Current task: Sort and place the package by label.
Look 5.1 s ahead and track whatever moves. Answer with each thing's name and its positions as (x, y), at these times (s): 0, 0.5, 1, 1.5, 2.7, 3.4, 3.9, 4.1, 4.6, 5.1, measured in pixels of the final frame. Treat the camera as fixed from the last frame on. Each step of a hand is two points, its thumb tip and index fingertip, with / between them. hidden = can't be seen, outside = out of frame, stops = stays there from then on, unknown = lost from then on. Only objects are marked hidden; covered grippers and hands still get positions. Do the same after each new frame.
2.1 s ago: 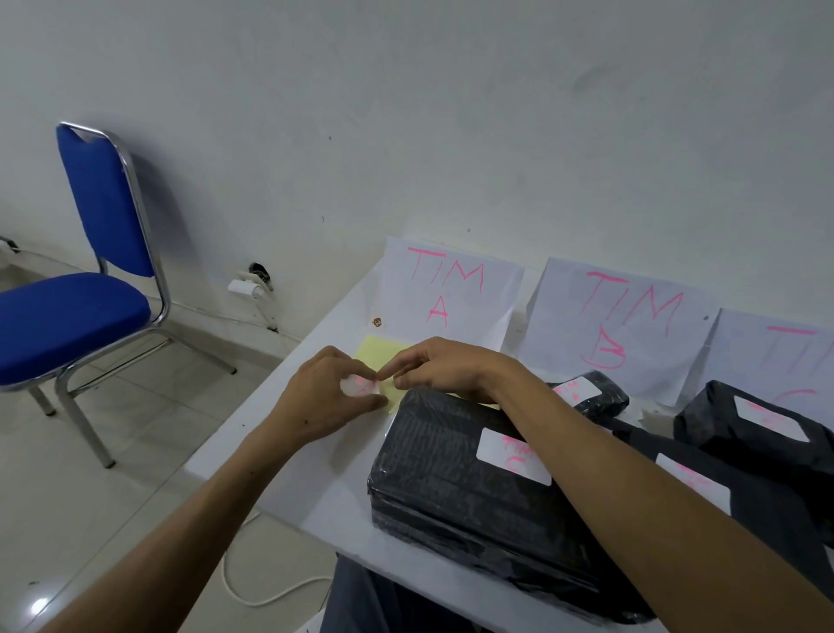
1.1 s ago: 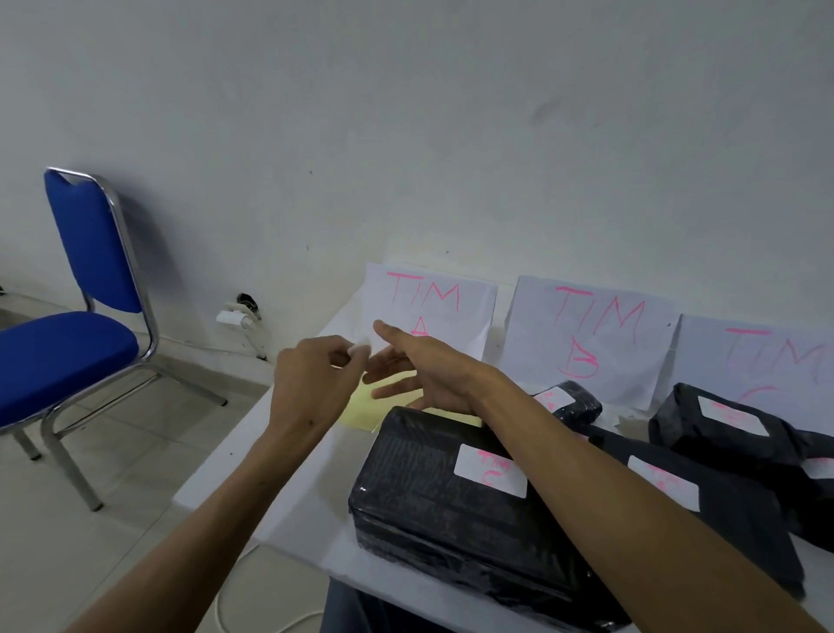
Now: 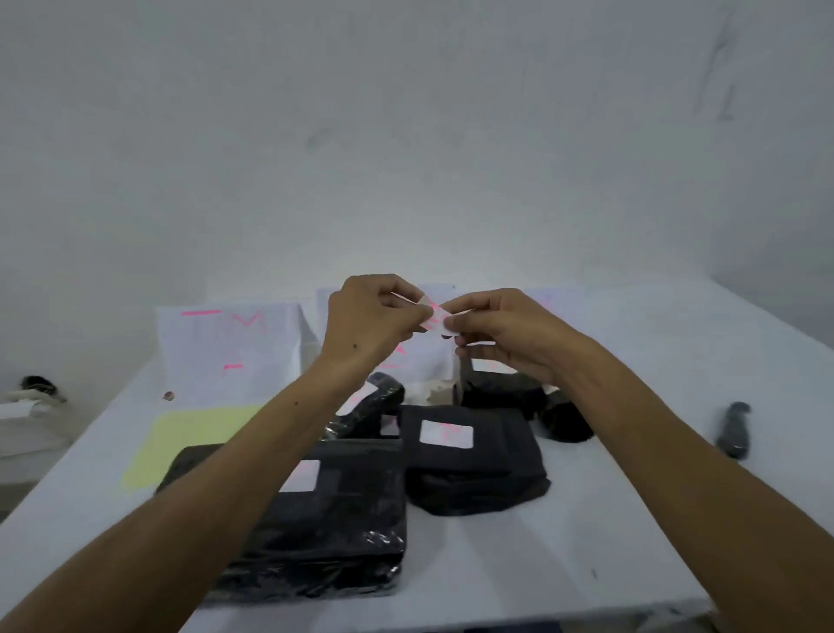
white sticker with pink writing: (437, 317) (546, 339) (562, 351) (489, 322) (343, 342) (344, 348) (341, 353) (350, 356) (341, 339) (347, 344)
slim black wrapped stick package: (735, 431) (705, 409) (684, 394) (533, 317) (335, 335) (333, 343) (332, 345) (329, 344) (322, 330) (322, 335)
left hand: (427, 313)/(424, 307) (553, 338)/(539, 339) (557, 355)/(545, 345) (491, 315)/(473, 316) (342, 339)/(328, 330) (349, 349)/(329, 336) (350, 349)/(324, 341) (354, 347)/(316, 346) (341, 335)/(335, 343) (329, 330)/(340, 337)
right hand: (447, 328)/(439, 321) (681, 392)/(702, 392) (679, 389)/(704, 390) (538, 308)/(526, 324) (377, 311)/(362, 347) (374, 326)/(362, 353) (372, 325)/(356, 356) (380, 326)/(364, 355) (339, 337)/(350, 355) (361, 323)/(357, 350)

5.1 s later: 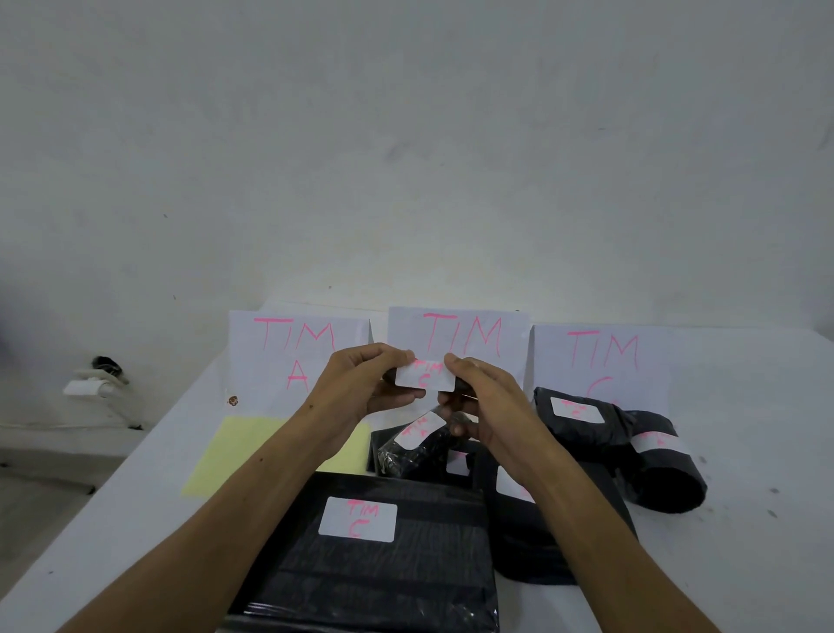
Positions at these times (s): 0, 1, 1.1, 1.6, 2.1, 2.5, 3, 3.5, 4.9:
white sticker with pink writing: (425, 375) (434, 374) (433, 376) (441, 372) (444, 372) (447, 374) (449, 389) (455, 395) (393, 351)
slim black wrapped stick package: (429, 378) (437, 378) (436, 378) (444, 374) (448, 375) (451, 378) (455, 392) (462, 397) (393, 356)
small shiny black wrapped package: (416, 444) (416, 444) (416, 444) (416, 444) (416, 444) (416, 444) (416, 444) (416, 444) (429, 410)
left hand: (408, 357)/(417, 366) (430, 372)/(432, 366) (432, 380)/(431, 369) (441, 384)/(441, 359) (433, 381)/(440, 360) (440, 388)/(445, 375) (447, 401)/(452, 382) (454, 422)/(458, 416) (395, 363)/(401, 371)
right hand: (444, 355)/(434, 382) (453, 355)/(440, 378) (446, 361)/(444, 367) (452, 378)/(448, 352) (459, 379)/(452, 360) (472, 372)/(461, 367) (467, 394)/(462, 379) (488, 410)/(482, 380) (435, 430)/(450, 388)

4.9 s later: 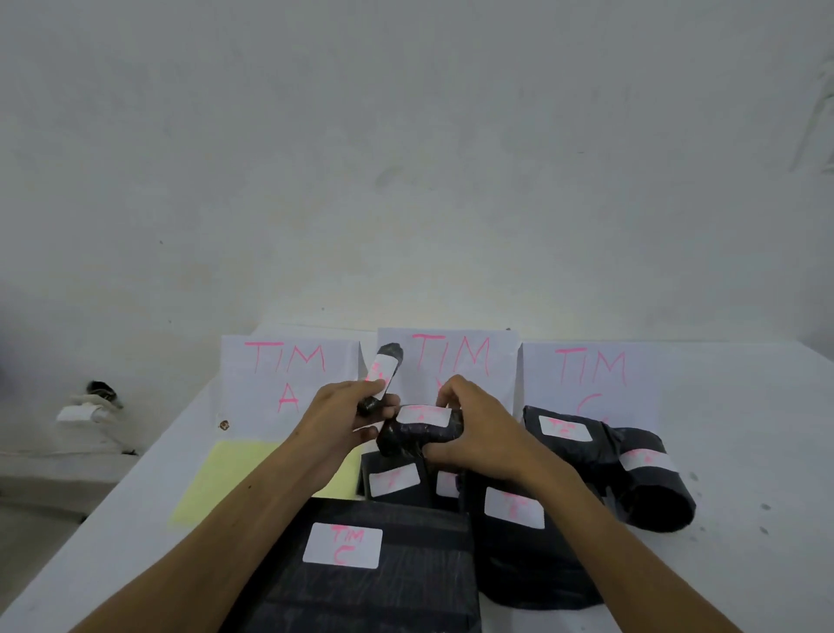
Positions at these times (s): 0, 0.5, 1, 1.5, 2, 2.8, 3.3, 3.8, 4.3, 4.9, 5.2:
white sticker with pink writing: (380, 372) (409, 319) (430, 304) (497, 295) (478, 287) (552, 265) (544, 335) (552, 337) hidden hidden hidden
slim black wrapped stick package: (380, 377) (410, 315) (438, 294) (497, 288) (479, 276) (556, 259) (551, 332) (562, 339) stops
small shiny black wrapped package: (420, 429) (422, 359) (422, 329) (344, 306) (325, 335) stops
chunky black wrapped box: (568, 441) (568, 441) (568, 441) (568, 441) (568, 441) (568, 441) (568, 441) (568, 441) (568, 441) (578, 426) (575, 377)
left hand: (382, 384)/(389, 392) (406, 333)/(415, 340) (417, 297)/(418, 306) (342, 292)/(333, 287) (319, 333)/(306, 326) (544, 271)/(554, 258) (535, 334)/(527, 331) (543, 309)/(550, 309) (580, 399)/(578, 388) (565, 449)/(557, 403) (566, 406)/(536, 364)
right hand: (423, 451)/(437, 408) (419, 349)/(441, 328) (438, 289)/(428, 298) (497, 266)/(486, 284) (478, 266)/(475, 273) (570, 258)/(563, 265) (667, 372)/(670, 379) (663, 377)/(667, 389) (667, 342)/(668, 334) (612, 396)/(613, 400) (614, 417)/(649, 410)

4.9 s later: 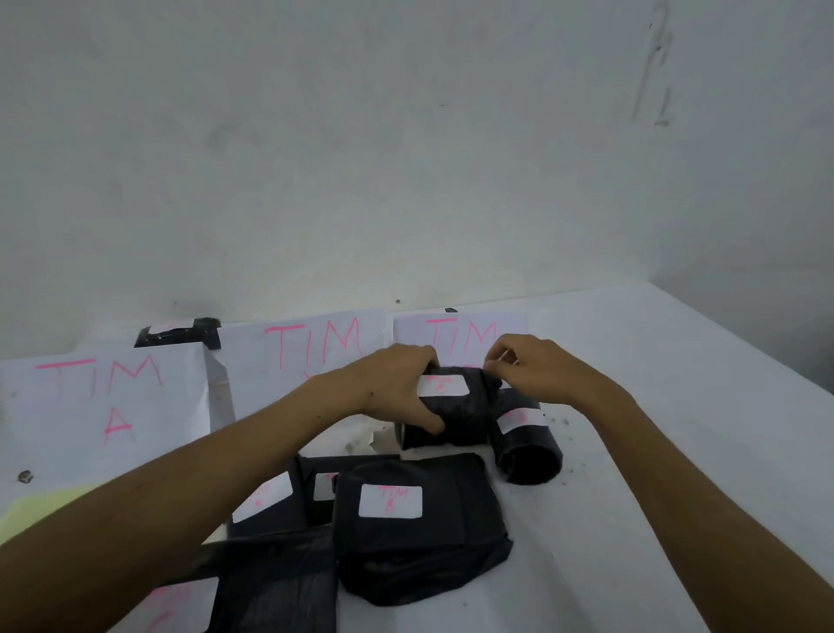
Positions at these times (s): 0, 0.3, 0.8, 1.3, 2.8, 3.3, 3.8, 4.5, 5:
chunky black wrapped box: (446, 405) (434, 356) (376, 292) (338, 235) (452, 272) (447, 303) stops
black wrapped cylinder package: (523, 433) (523, 434) (508, 386) (386, 323) (364, 234) (318, 230) (206, 277) (152, 323) (121, 328)
left hand: (441, 427)/(435, 378) (435, 384)/(406, 342) (387, 272)/(392, 308) (328, 215)/(375, 257) (387, 209)/(378, 218) (337, 213)/(332, 219) (227, 270)/(196, 242) (159, 337)/(156, 300) (220, 328)/(225, 318)
right hand: (486, 362)/(488, 366) (490, 382)/(523, 369) (478, 364)/(493, 346) (397, 259)/(377, 271) (455, 288)/(454, 232) (446, 305)/(444, 275) (320, 270)/(318, 259) (310, 305)/(305, 300) (335, 316)/(333, 313)

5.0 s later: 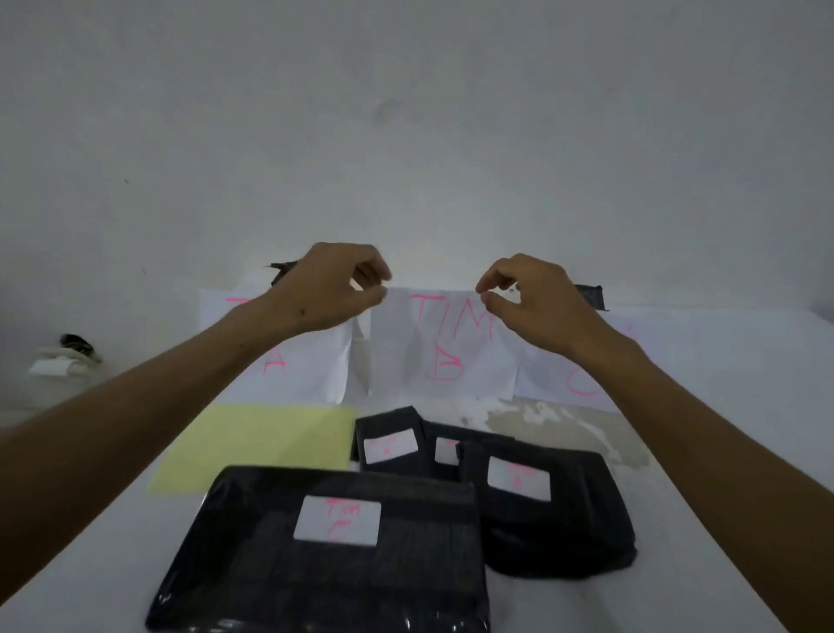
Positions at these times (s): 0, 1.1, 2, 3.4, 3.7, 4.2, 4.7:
flat squarish black package: (524, 486) (532, 436) (475, 377) (400, 264) (383, 156) (415, 220) (445, 268)
thick black wrapped package: (558, 529) (558, 529) (553, 526) (494, 305) (464, 192) (453, 273) (460, 287)
left hand: (382, 291)/(386, 283) (463, 517)/(429, 507) (467, 395)/(462, 387) (415, 265)/(429, 274) (386, 158)/(388, 162) (403, 219)/(399, 220) (424, 271)/(425, 267)
right hand: (484, 296)/(481, 293) (535, 468)/(559, 438) (550, 524)/(547, 456) (515, 283)/(531, 268) (499, 185)/(499, 190) (453, 268)/(458, 256) (493, 257)/(484, 255)

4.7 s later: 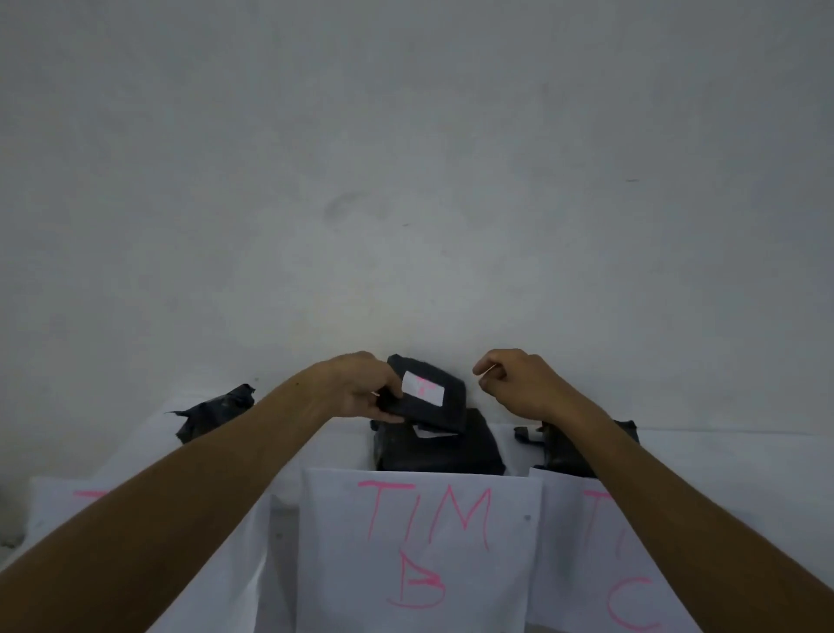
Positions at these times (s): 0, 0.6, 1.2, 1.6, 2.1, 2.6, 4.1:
flat squarish black package: (425, 393) (447, 405) (426, 430) (415, 431) stops
left hand: (396, 399)/(400, 388) (415, 417)/(417, 419) (400, 417)/(375, 407) (412, 381)/(422, 388) outside outside outside
right hand: (487, 380)/(475, 374) (505, 436)/(503, 438) (483, 448)/(479, 442) (528, 404)/(505, 408) outside outside outside

